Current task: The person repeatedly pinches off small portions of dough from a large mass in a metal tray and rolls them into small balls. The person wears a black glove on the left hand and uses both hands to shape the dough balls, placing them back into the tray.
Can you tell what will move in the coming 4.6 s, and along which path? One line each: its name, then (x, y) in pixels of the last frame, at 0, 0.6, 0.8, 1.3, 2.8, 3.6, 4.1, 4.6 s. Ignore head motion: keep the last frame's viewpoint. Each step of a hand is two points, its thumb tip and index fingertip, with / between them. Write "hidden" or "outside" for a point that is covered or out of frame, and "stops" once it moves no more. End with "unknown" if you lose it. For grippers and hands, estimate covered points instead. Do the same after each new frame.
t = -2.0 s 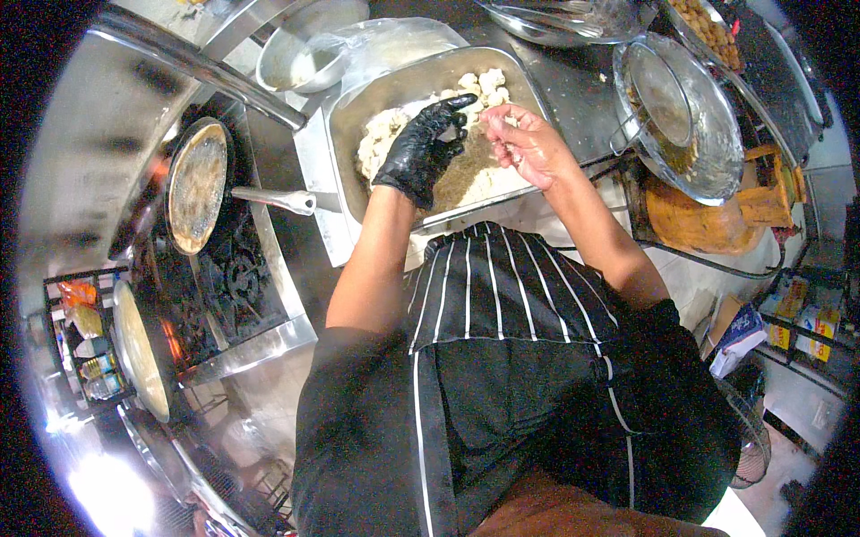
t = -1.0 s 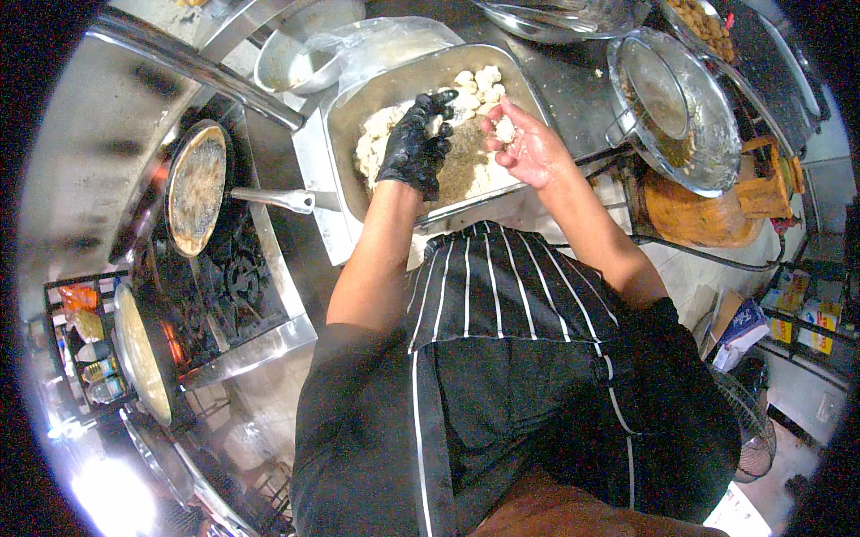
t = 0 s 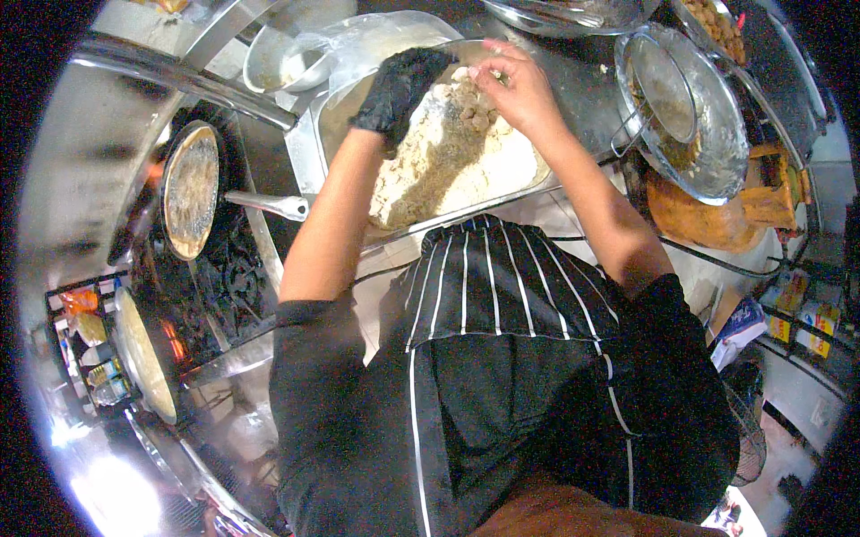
rectangular metal tray: (433, 140) (453, 129) stops
left hand: (439, 70)/(450, 57) (448, 141)/(448, 128) (397, 114)/(404, 97) (513, 152)/(528, 136) (527, 174)/(541, 161) (516, 175)/(528, 163) (521, 170)/(533, 159) (516, 166)/(526, 155)
right hand: (475, 74)/(480, 59) (457, 118)/(440, 122) (476, 137)/(447, 133) (493, 64)/(474, 76) (398, 142)/(420, 134) (408, 120)/(411, 127) (451, 72)/(439, 94) (423, 121)/(424, 108)

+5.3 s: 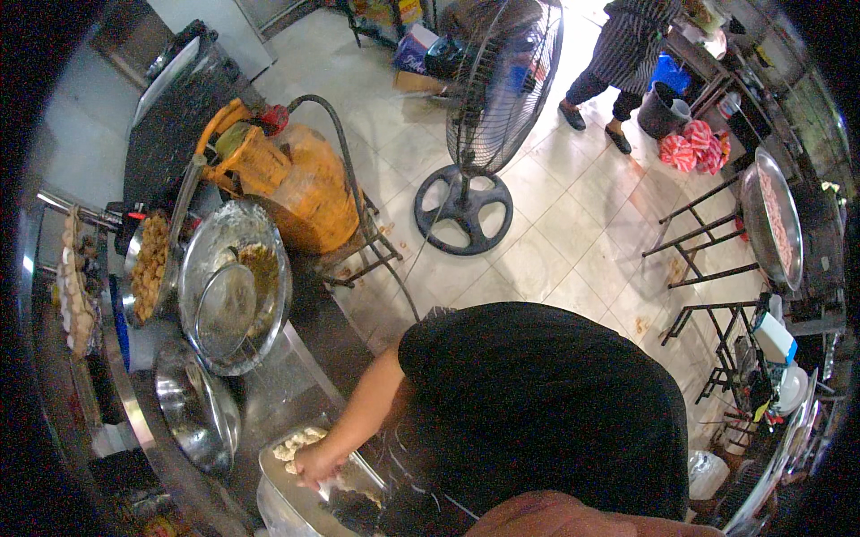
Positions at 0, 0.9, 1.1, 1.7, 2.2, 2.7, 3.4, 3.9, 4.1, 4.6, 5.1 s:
rectangular metal tray: (320, 483) (320, 483) (320, 483) (341, 494) stops
small dough ball: hidden hidden hidden hidden hidden (330, 474) (325, 471) (309, 449) hidden hidden hidden
left hand: (333, 426)/(323, 418) (347, 480)/(352, 476) (331, 497)/(354, 494) (313, 502)/(310, 491) (398, 498)/(389, 494) (371, 499)/(364, 499) (401, 492)/(384, 489) (355, 473)/(345, 472) (376, 482)/(372, 483) (355, 463)/(352, 468) (355, 462)/(353, 462)
right hand: (305, 488)/(316, 487) (297, 464)/(310, 458) (295, 462)/(319, 455) (289, 482)/(281, 471) (351, 459)/(354, 460) (326, 476)/(329, 478) (306, 479)/(317, 475) (293, 460)/(308, 458) (289, 457)/(305, 455) (291, 455)/(293, 452) (278, 460)/(295, 458)

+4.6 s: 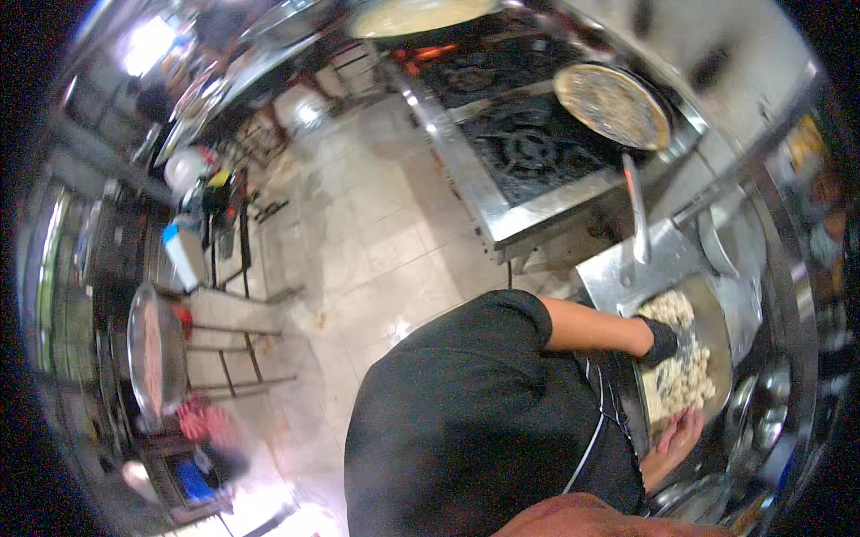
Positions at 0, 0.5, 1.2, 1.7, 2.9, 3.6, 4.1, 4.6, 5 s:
small dough ball: hidden hidden hidden (674, 344) (676, 395) (677, 383) hidden hidden hidden
left hand: (650, 364)/(655, 353) (650, 361)/(652, 356) (641, 350)/(661, 352) (673, 335)/(683, 335) (670, 322)/(681, 320) (697, 359)/(704, 360) (647, 347)/(652, 342) (680, 335)/(680, 342) (630, 364)/(636, 370)
right hand: (699, 408)/(697, 404) (713, 404)/(698, 400) (713, 396)/(715, 387) (674, 350)/(681, 340) (677, 389)/(674, 391) (689, 387)/(687, 378) (621, 377)/(633, 367) (643, 383)/(648, 374) (663, 391)/(662, 381)

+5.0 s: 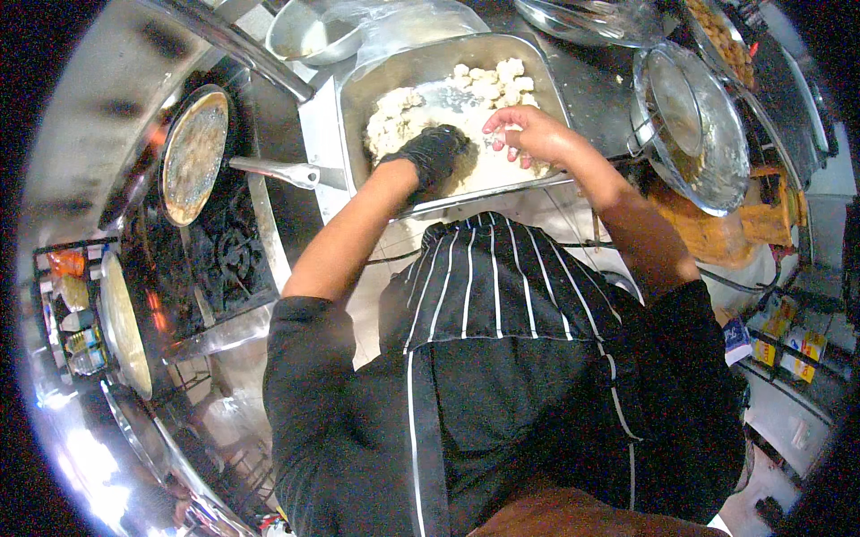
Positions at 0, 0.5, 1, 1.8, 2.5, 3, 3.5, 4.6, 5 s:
left hand: (460, 174)/(471, 162) (463, 172)/(467, 157) (469, 159)/(466, 152) (439, 92)/(440, 121) (430, 97)/(446, 105) (427, 99)/(431, 93) (427, 90)/(437, 104) (419, 92)/(433, 121) (468, 64)/(472, 49)
right hand: (500, 137)/(488, 135) (491, 89)/(498, 111) (483, 104)/(481, 103) (523, 69)/(521, 100) (525, 68)/(518, 98) (520, 73)/(523, 102) (515, 74)/(518, 103) (545, 73)/(541, 109) (487, 63)/(495, 69)

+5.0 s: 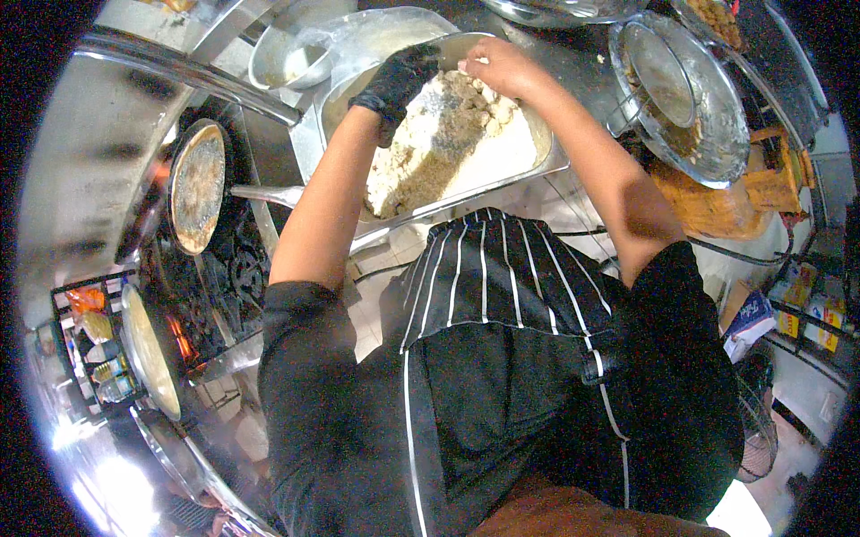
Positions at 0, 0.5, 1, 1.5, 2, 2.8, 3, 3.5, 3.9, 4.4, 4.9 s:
large dough mass: (391, 175) (391, 175) (391, 175) (391, 175) (391, 175) (391, 175) (391, 175) (391, 175) (391, 175) (395, 157) (393, 148)
left hand: (440, 68)/(443, 52) (392, 107)/(407, 104) (423, 124)/(433, 88) (450, 184)/(460, 170) (416, 147)/(429, 136) (390, 145)/(395, 137) (394, 158)/(399, 142) (435, 165)/(446, 149) (407, 201)/(419, 168) (377, 154)/(391, 116) (372, 121)/(381, 104)
right hand: (459, 63)/(470, 67) (472, 166)/(471, 159) (430, 104)/(416, 104) (484, 99)/(478, 103) (498, 76)/(504, 102) (517, 62)/(525, 103) (496, 76)/(499, 101) (473, 183)/(472, 169) (487, 182)/(469, 166) (472, 167)/(457, 154) (459, 164)/(459, 154)

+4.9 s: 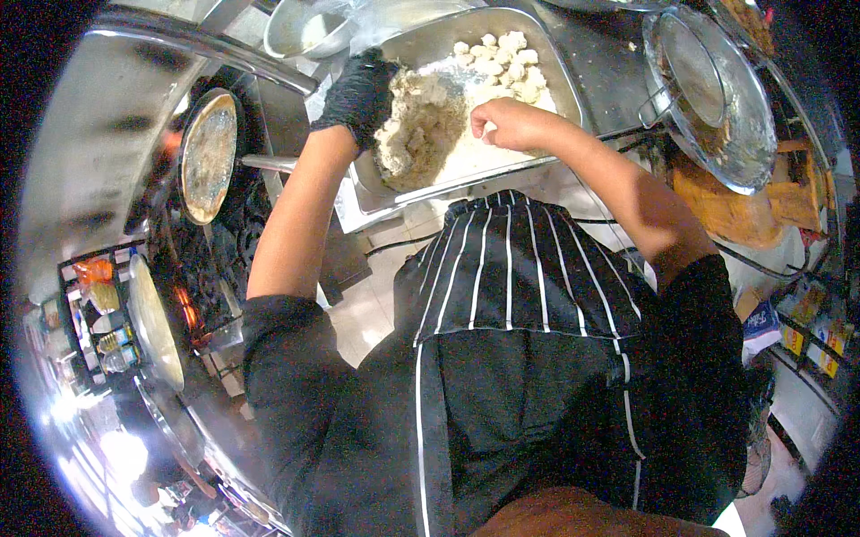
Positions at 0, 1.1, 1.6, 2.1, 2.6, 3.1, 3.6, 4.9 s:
large dough mass: (410, 124) (394, 95) stops
left hand: (388, 94)/(398, 78) (426, 138)/(419, 126) (418, 103)/(417, 88) (417, 86)/(424, 80) (468, 167)/(476, 151) (417, 100)/(417, 87) (441, 90)/(447, 87) (446, 151)/(444, 145)
right hand: (479, 142)/(479, 132) (472, 95)/(499, 115) (441, 95)/(448, 83) (519, 49)/(508, 76) (506, 105)/(510, 113) (491, 65)/(503, 83) (441, 88)/(439, 59) (509, 89)/(501, 83)

